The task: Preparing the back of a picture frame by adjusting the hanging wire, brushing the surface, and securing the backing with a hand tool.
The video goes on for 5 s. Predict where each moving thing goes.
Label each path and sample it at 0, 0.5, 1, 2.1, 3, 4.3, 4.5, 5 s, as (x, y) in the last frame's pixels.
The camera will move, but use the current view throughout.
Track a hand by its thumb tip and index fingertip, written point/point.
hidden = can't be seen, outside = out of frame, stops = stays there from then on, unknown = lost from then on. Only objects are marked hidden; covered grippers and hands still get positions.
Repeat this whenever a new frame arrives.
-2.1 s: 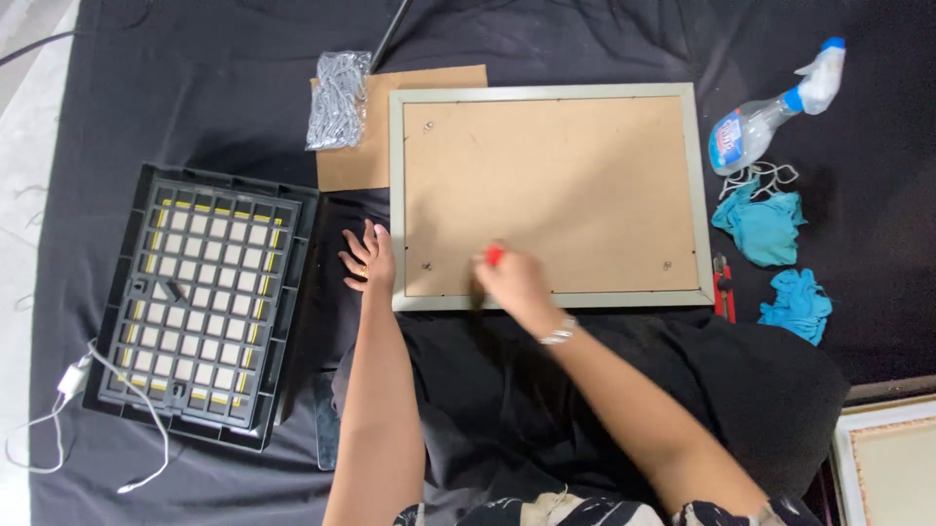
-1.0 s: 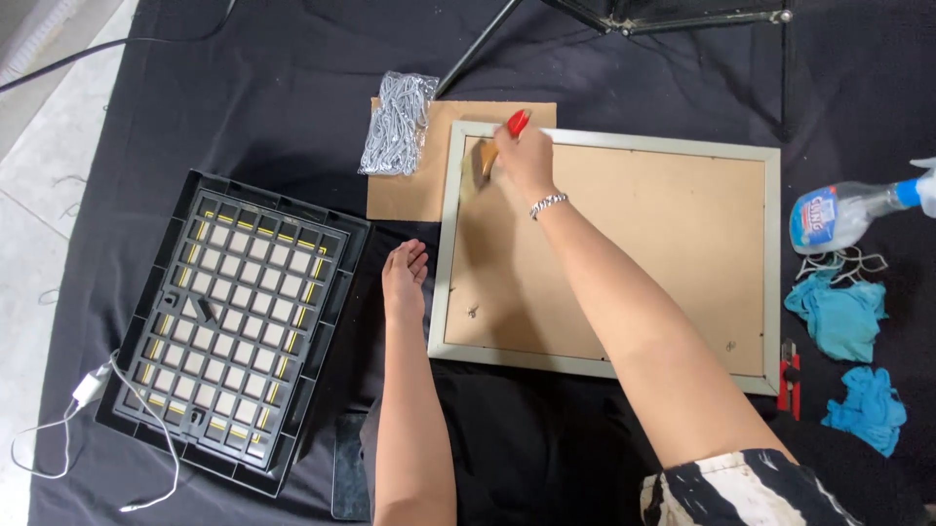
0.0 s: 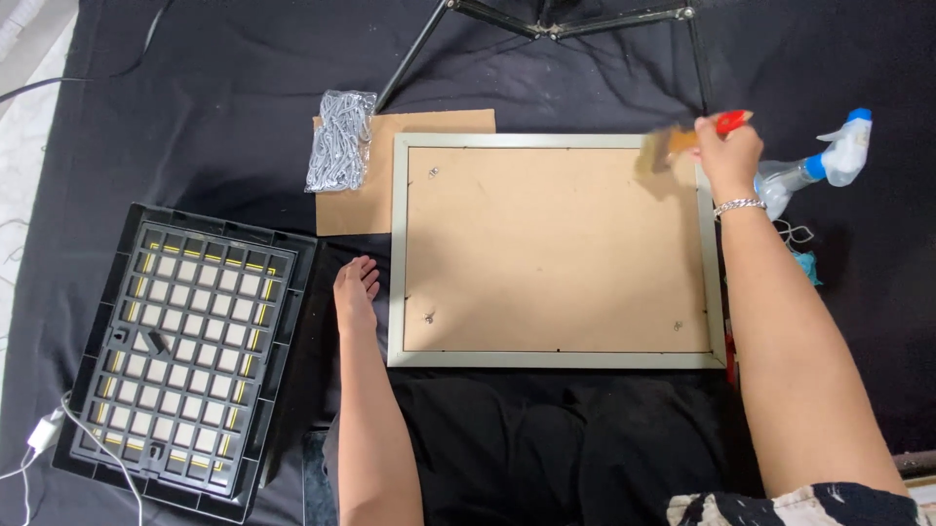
red-tipped wooden paintbrush: (684, 140) (716, 184) (808, 256) (779, 298) stops
left hand: (354, 262)/(365, 257) (371, 270)/(373, 270) (375, 271)/(373, 269) (393, 274)/(381, 274) (379, 271)/(384, 275) (430, 301)/(431, 307) (433, 307)/(435, 312) (438, 308)/(441, 309)
right hand: (703, 123)/(702, 126) (722, 166)/(733, 181) (791, 255)/(795, 246) (617, 283)/(621, 276) (550, 333)/(543, 318) (627, 277)/(625, 272) (606, 290)/(606, 282) (557, 313)/(558, 295)

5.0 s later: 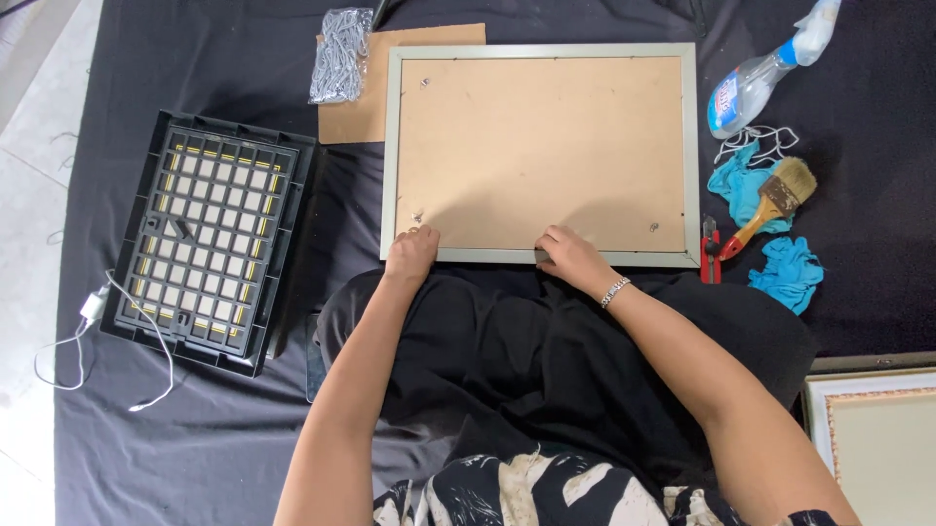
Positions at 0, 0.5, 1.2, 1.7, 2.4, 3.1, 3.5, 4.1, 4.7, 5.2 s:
red utility knife: (711, 251) (711, 251) (701, 266) (641, 231) (568, 241) (562, 241) (561, 252) (697, 203) (719, 215) (716, 218)
left hand: (434, 236)/(436, 237) (497, 249)/(500, 239) (523, 264)/(525, 248) (524, 272)/(525, 248) (529, 276)/(525, 243) (532, 279)/(523, 254) (529, 275)/(524, 253) (529, 272)/(527, 249) (527, 267)/(526, 245) (592, 264)/(595, 231)
right hand: (548, 242)/(551, 225) (580, 212)/(591, 203) (703, 235)/(727, 240) (639, 208)/(642, 207) (553, 242)/(556, 241) (555, 248)/(555, 245) (542, 251)/(554, 258) (690, 206)/(695, 194) (712, 213)/(724, 196) (702, 214)/(712, 219)

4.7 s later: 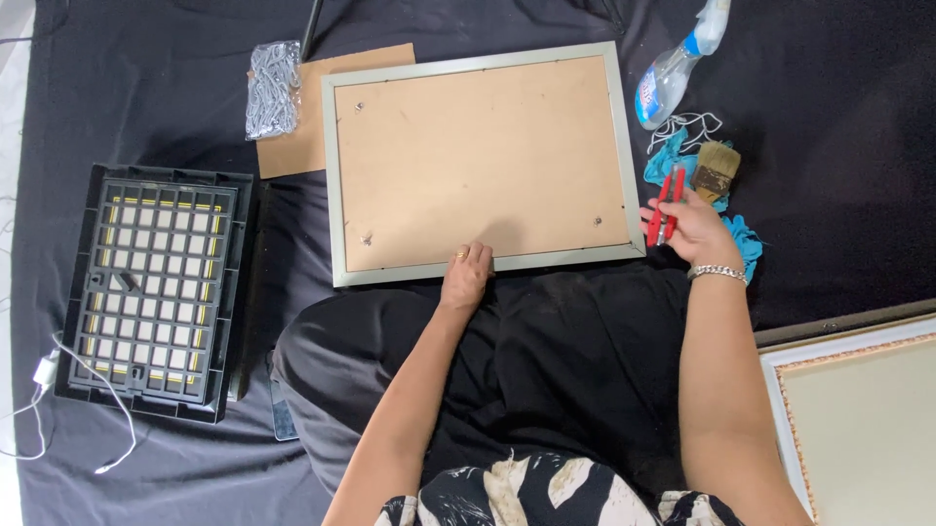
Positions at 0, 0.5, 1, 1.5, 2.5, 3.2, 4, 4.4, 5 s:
red utility knife: (665, 206) (661, 211) (658, 194) (632, 192) (635, 192) (644, 220) (628, 222) (631, 223) (636, 214)
left hand: (490, 276)/(485, 254) (552, 266)/(550, 234) (603, 260)/(603, 222) (611, 259)/(608, 216) (605, 242)/(609, 218) (566, 256)/(569, 223) (552, 245)/(563, 217) stops
right hand: (662, 204)/(672, 186) (651, 206)/(663, 210) (639, 192)/(654, 197) (632, 205)/(646, 204) (630, 203)/(650, 201) (633, 213)/(639, 207) (627, 219)/(631, 201) (625, 219)/(632, 203) (626, 212)/(626, 199)

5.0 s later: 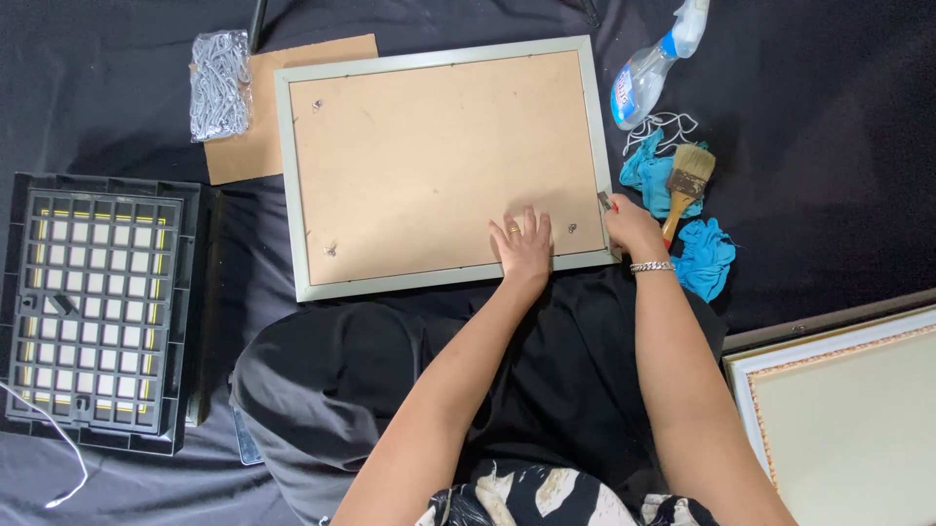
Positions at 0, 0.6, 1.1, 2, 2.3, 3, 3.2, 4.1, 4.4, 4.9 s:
red utility knife: (617, 213) (656, 225) (662, 201) (686, 176) (674, 165) (637, 190) (631, 194) (646, 204) stops
left hand: (534, 244)/(543, 216) (563, 228)/(564, 213) (568, 208)/(587, 185) (578, 183)/(591, 182) (567, 227)/(577, 191) (576, 223)/(568, 224) (575, 223)/(568, 223) (567, 218)/(569, 209) (569, 227)/(573, 202) (570, 226)/(573, 203)
right hand: (608, 212)/(607, 197) (629, 190)/(627, 199) (627, 194)/(622, 203) (627, 191)/(627, 199) (604, 205)/(626, 206) (595, 208)/(608, 208) (594, 208)/(607, 208) (612, 201)/(611, 195) (613, 202)/(610, 203) (611, 196)/(608, 203)

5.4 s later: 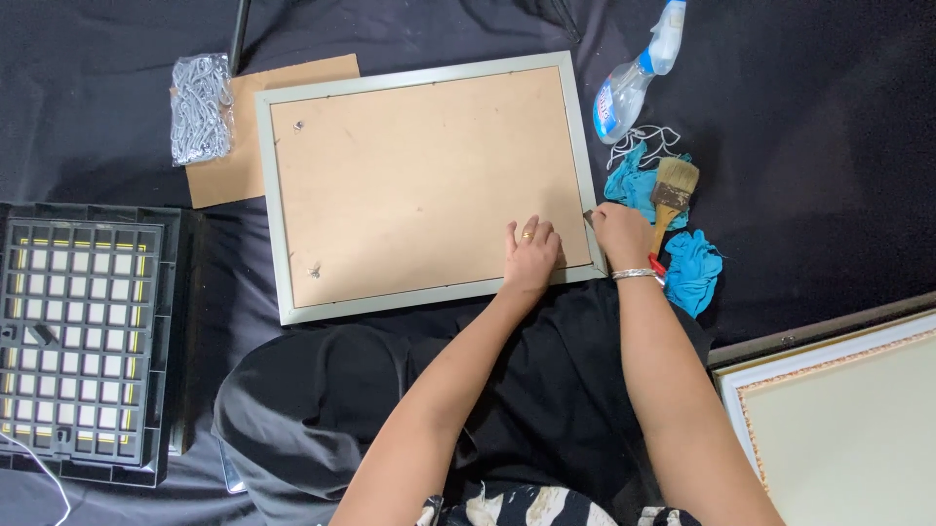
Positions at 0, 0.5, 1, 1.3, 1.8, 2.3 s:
red utility knife: (623, 243) (641, 247) (643, 249) (643, 249) (643, 249) hidden
left hand: (559, 240)/(552, 240) (550, 243)/(539, 241) (552, 244)/(542, 240) (552, 245)/(542, 243) (522, 302)/(521, 240) (472, 273)/(440, 213)
right hand: (599, 214)/(597, 221) (602, 215)/(592, 216) (611, 204)/(624, 208) (558, 207)/(578, 223) (558, 204)/(567, 218) (585, 189)/(577, 200)

